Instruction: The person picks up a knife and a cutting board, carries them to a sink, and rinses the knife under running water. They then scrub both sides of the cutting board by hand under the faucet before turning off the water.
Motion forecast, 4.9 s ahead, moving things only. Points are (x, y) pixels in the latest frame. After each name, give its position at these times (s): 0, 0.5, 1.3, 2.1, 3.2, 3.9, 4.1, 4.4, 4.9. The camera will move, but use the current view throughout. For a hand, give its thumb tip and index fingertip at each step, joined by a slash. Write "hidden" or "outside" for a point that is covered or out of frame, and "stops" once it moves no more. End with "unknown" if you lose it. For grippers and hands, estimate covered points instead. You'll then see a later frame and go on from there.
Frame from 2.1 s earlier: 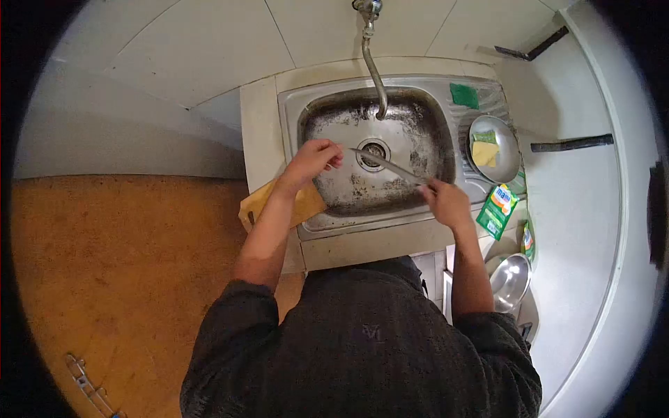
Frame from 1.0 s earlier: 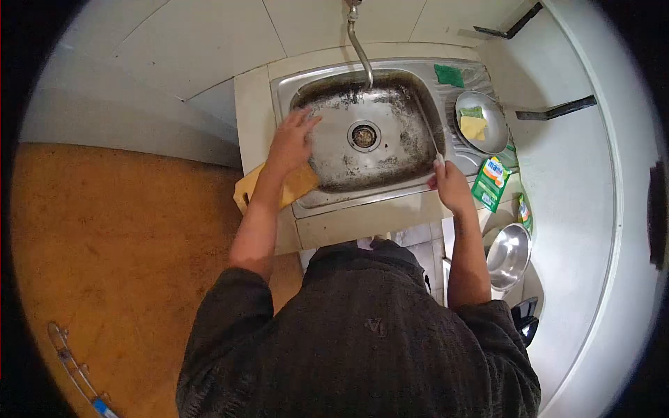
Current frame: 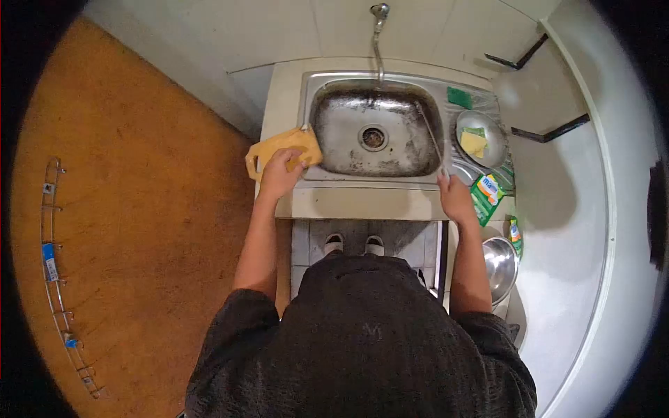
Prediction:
long kitchen knife: (435, 144) (450, 153) (456, 157) (437, 174) (351, 189) (494, 260) (488, 255) (486, 246) (490, 250)
yellow-orange cutting board: (283, 152) (289, 154) (287, 152) (299, 201) (252, 147) (401, 158) (417, 172) (413, 179) (399, 171)
left hand: (302, 163)/(297, 152) (260, 166)/(248, 164) (250, 150)/(249, 151) (253, 237)/(255, 233) (203, 168)/(205, 168) (364, 144)/(363, 143) (386, 163)/(385, 161) (384, 174)/(384, 172) (365, 169)/(364, 168)
right hand: (437, 177)/(440, 185) (409, 196)/(419, 183) (420, 181)/(416, 191) (447, 241)/(449, 241) (358, 206)/(362, 198) (489, 292)/(496, 291) (490, 292)/(496, 291) (490, 289)/(496, 287) (497, 283)/(508, 282)

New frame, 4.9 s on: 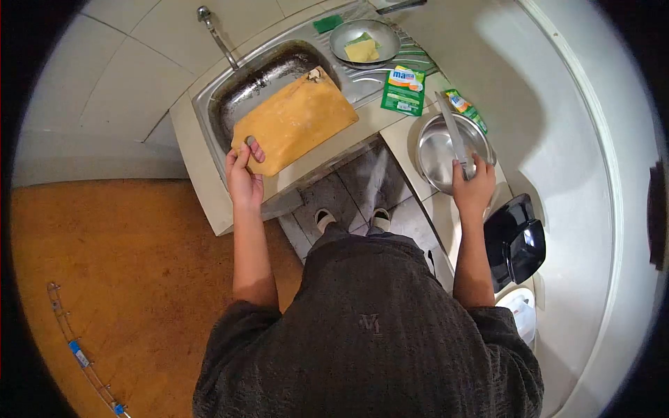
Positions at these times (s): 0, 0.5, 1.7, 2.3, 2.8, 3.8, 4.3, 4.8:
long kitchen knife: (455, 136) (472, 132) stops
yellow-orange cutting board: (295, 121) (222, 149) (220, 127) (238, 111) (250, 89) (240, 98) (239, 102) (253, 91)
metal faucet lever handle: (206, 20) hidden (211, 6) stops
left hand: (243, 145)/(244, 145) (187, 174)/(190, 173) (194, 150)/(197, 153) (211, 125)/(213, 126) (228, 101)/(233, 100) (218, 107)/(223, 105) (215, 114)/(219, 112) (235, 94)/(220, 103)
right hand: (459, 164)/(475, 157) (336, 99)/(347, 88) (210, 3)/outside (256, 80)/(265, 76) (257, 81)/(276, 56) (247, 106)/(243, 80) (252, 91)/(260, 66) (278, 66)/(282, 78)

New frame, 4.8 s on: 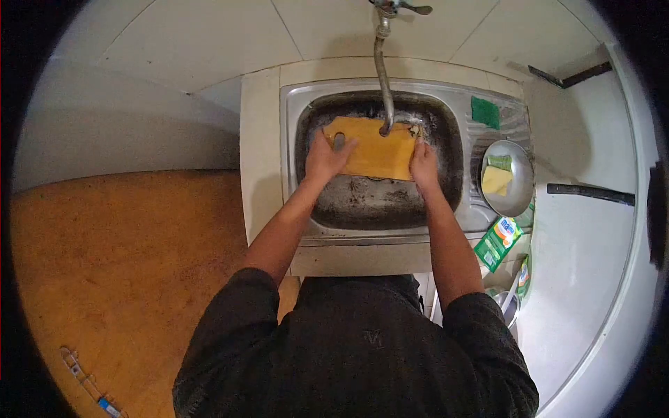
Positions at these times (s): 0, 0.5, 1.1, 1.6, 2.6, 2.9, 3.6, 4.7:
yellow-orange cutting board: (374, 147) (402, 152) (408, 155) (379, 151) (358, 143) (343, 143) (365, 148) (367, 144)
left hand: (356, 143)/(326, 130) (388, 140)/(358, 123) (363, 138)/(363, 128) (337, 135)/(342, 133) (318, 148)/(316, 149) (302, 142)/(311, 143) (328, 148)/(335, 147) (328, 142)/(336, 143)
right hand: (419, 139)/(409, 148) (431, 148)/(437, 158) (440, 148)/(443, 154) (415, 141)/(422, 149) (399, 127)/(392, 138) (383, 132)/(390, 136) (383, 132)/(403, 119) (362, 162)/(361, 135)

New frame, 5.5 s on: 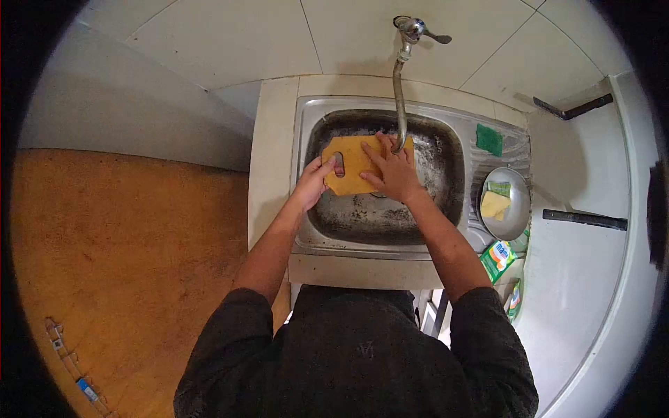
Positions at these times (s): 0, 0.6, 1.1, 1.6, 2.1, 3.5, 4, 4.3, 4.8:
yellow-orange cutting board: (368, 164) (379, 160) (372, 163) (357, 165) (381, 166) (327, 158) (324, 161) (331, 171) (326, 177)
metal faucet lever handle: (437, 38) (437, 38) (437, 38) (437, 38) (437, 38) (437, 38) (437, 38) (435, 40) (417, 41)
left hand: (332, 159)/(339, 160) (342, 156)/(349, 156) (335, 159)/(342, 157) (322, 159)/(328, 160) (346, 159)/(347, 162) (292, 154)/(296, 156) (289, 157)/(293, 160) (303, 167)/(305, 170) (299, 173)/(302, 174)
right hand: (364, 175)/(368, 146) (379, 162)/(393, 137) (392, 151)/(420, 137) (382, 151)/(407, 142) (416, 157)/(411, 162) (383, 154)/(378, 158) (425, 107)/(425, 102) (445, 43)/(446, 46) (414, 48)/(423, 53)

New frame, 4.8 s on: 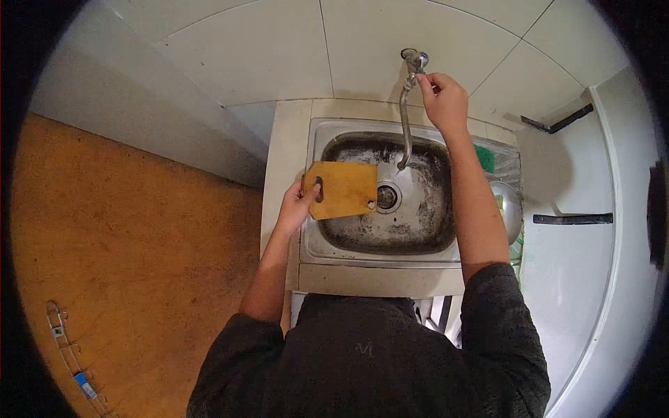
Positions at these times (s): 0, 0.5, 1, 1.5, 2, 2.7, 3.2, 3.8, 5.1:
long kitchen knife: (506, 303) (506, 303) (506, 303) (506, 303) (506, 303) (500, 343) (524, 370) (458, 372) (394, 403)
yellow-orange cutting board: (341, 189) (338, 193) (333, 193) (342, 190) (367, 196) (409, 253) (392, 329) (300, 351) outside
left hand: (317, 185)/(319, 186) (315, 189)/(317, 191) (309, 191)/(312, 190) (315, 189)/(317, 186) (344, 187)/(343, 181) (386, 257)/(383, 244) (344, 357)/(342, 339) (264, 358)/(258, 340) outside
right hand: (420, 78)/(427, 82) (416, 76)/(423, 80) (405, 164)/(397, 169) (424, 198)/(431, 181) (463, 261)/(468, 259) (476, 359)/(483, 362) (497, 373)/(488, 369) (470, 354)/(458, 342) (410, 393)/(414, 386)

